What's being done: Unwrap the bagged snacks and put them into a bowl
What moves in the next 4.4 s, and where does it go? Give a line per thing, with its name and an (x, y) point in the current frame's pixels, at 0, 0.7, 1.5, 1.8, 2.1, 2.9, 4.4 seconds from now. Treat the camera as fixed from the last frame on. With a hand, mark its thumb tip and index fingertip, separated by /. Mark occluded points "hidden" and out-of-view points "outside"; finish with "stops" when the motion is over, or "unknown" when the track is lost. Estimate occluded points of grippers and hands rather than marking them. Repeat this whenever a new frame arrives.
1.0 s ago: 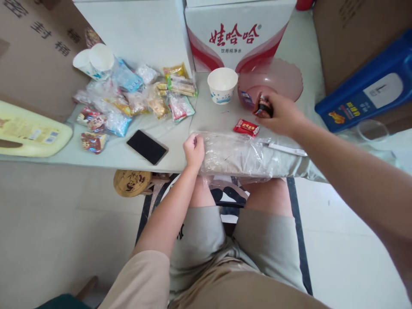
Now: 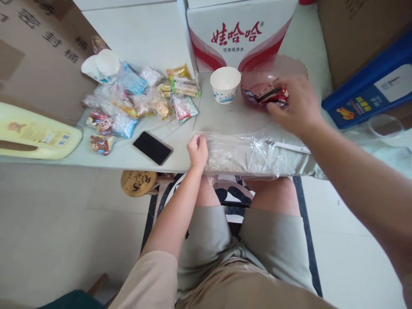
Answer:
clear plastic wrap: (239, 155) (239, 153) (244, 168) (251, 167) (253, 171) (228, 175) (238, 193)
left hand: (202, 132)/(204, 144) (212, 157)/(197, 136) (203, 165)/(204, 162) (216, 167)/(221, 165) (204, 164)/(204, 169) (210, 135)/(220, 144) (221, 170)/(226, 181)
right hand: (268, 108)/(269, 89) (277, 149)/(278, 139) (290, 166)/(287, 167) (291, 167)/(290, 168) (299, 168)/(304, 176) (225, 184)/(230, 184) (258, 178)/(255, 182)

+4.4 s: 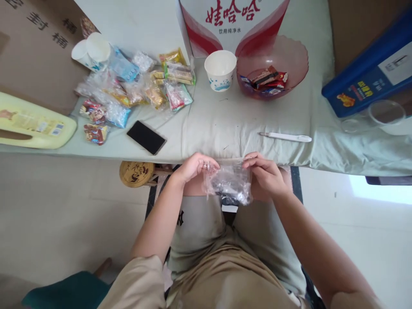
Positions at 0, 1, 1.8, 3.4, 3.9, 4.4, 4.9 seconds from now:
clear plastic wrap: (228, 181) (227, 173) (232, 161) hidden hidden hidden hidden
mint green and red snack packet: (178, 95) (178, 95) (178, 95) (178, 95) (179, 94) (218, 130) (221, 133)
clear plastic wrap: (177, 94) (177, 94) (177, 94) (177, 94) (179, 91) (225, 124) (227, 128)
yellow snack in clear wrap: (155, 95) (155, 95) (155, 95) (155, 95) (155, 95) (192, 108) (192, 114)
left hand: (212, 158)/(217, 170) (216, 166)/(215, 165) (233, 163)/(226, 150) unknown
right hand: (249, 166)/(245, 171) (235, 174)/(233, 170) (238, 166)/(240, 169) (245, 150)/(242, 152) (242, 150)/(239, 151) (245, 145)/(245, 134) (240, 133)/(241, 122)

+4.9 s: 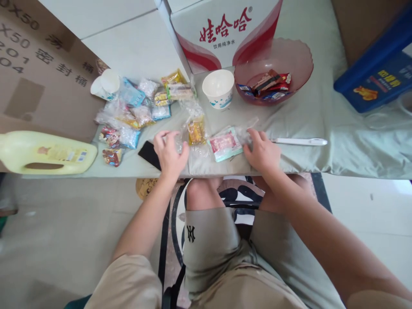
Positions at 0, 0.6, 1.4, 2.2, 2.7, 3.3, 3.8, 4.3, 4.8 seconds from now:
white-handled knife: (296, 141) (296, 141) (296, 141) (296, 141) (292, 133) (261, 139) (329, 132) stops
mint green and red snack packet: (225, 144) (225, 144) (225, 144) (237, 144) (238, 147) (239, 147) (238, 142) (243, 153) (244, 155)
clear plastic wrap: (233, 139) (233, 140) (237, 137) (236, 136) (238, 145) (239, 146) (236, 138) (256, 152) (245, 158)
yellow snack in clear wrap: (196, 130) (203, 120) (195, 113) stops
left hand: (186, 145)/(180, 133) (204, 144)/(212, 131) (201, 133)/(197, 126) (235, 154)/(241, 142) (227, 146)/(226, 138) (230, 151)/(220, 128) (235, 152)/(234, 142) (212, 150)/(210, 141) (226, 151)/(221, 148)
right hand: (247, 143)/(246, 130) (249, 145)/(246, 141) (253, 142)/(248, 136) (237, 156)/(230, 149) (295, 141)/(287, 135) (268, 141)/(261, 139) (250, 146)/(241, 127) (308, 140)/(303, 137) (275, 152)/(268, 153)

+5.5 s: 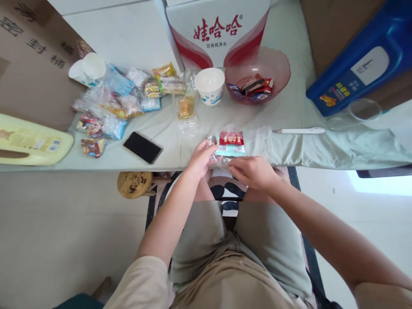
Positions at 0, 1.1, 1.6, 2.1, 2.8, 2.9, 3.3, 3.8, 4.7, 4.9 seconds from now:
mint green and red snack packet: (230, 143) (252, 76) stops
clear plastic wrap: (235, 150) (225, 147) (231, 184) (214, 195) (223, 179) (222, 176) (223, 185) (220, 191) (227, 174) (226, 150)
left hand: (221, 145)/(214, 145) (207, 148)/(204, 145) (204, 145)/(208, 148) (206, 174)/(206, 164) (188, 151)/(194, 157) (178, 149)/(185, 155) (194, 175)/(192, 174) (185, 177)/(185, 167) (238, 138)/(228, 137) (231, 103)/(234, 117)
right hand: (232, 165)/(231, 165) (247, 107)/(252, 84) (244, 164)/(246, 180) (240, 191)/(236, 175) (248, 171)/(242, 185) (251, 169)/(247, 182) (251, 173)/(253, 165) (259, 179)/(258, 171) (264, 156)/(261, 147) (225, 152)/(229, 154)

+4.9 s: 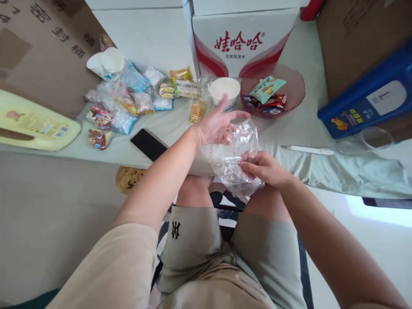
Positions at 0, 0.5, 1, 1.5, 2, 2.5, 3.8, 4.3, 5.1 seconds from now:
clear plastic wrap: (236, 160) (238, 156) (227, 187) (239, 163) (244, 161) (256, 146) hidden hidden hidden
yellow snack in clear wrap: (198, 110) (198, 110) (198, 110) (198, 110) (198, 110) (198, 110) (198, 110) (201, 129) (245, 145)
left hand: (248, 115)/(247, 129) (231, 151)/(234, 149) (222, 152)/(222, 162) (233, 160)/(231, 152) (218, 147)/(218, 140) (259, 155)/(248, 135) (198, 84)/(189, 85) (206, 137)/(204, 127) (247, 153)/(253, 133)
right hand: (236, 162)/(238, 164) (243, 162)/(239, 154) (250, 160)/(249, 172) (249, 161)/(255, 150) (269, 154)/(263, 163) (260, 158)/(261, 156) (257, 154)/(251, 156) (249, 160)/(243, 160) (258, 137)/(255, 131)

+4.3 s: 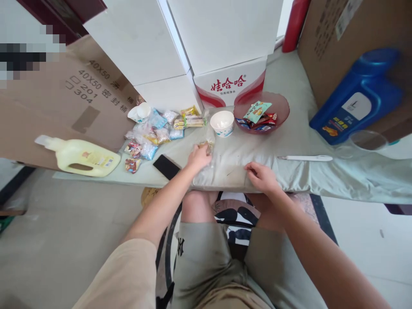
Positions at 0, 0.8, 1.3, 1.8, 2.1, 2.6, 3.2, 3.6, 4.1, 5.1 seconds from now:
white-handled knife: (306, 158) (306, 158) (306, 158) (306, 158) (306, 158) (306, 158) (291, 144) (256, 152) (280, 139) (280, 139)
yellow snack in clear wrap: (205, 149) (243, 160) (253, 152) (239, 156) (240, 160) (249, 151) (236, 144) (242, 146) (251, 156) (260, 154)
left hand: (210, 155)/(210, 147) (244, 166)/(248, 148) (240, 162)/(247, 146) (237, 154)/(232, 147) (241, 156)/(234, 151) (248, 146)/(242, 143) (236, 141)/(226, 144) (241, 143)/(232, 143) (245, 149)/(245, 144) (245, 147)/(241, 139)
right hand: (249, 172)/(245, 172) (254, 151)/(251, 146) (255, 145)/(253, 143) (242, 163)/(241, 145) (241, 159)/(234, 154) (253, 144)/(254, 144) (280, 144)/(277, 140) (252, 154)/(253, 152) (261, 156)/(257, 144) (259, 160)/(259, 145)

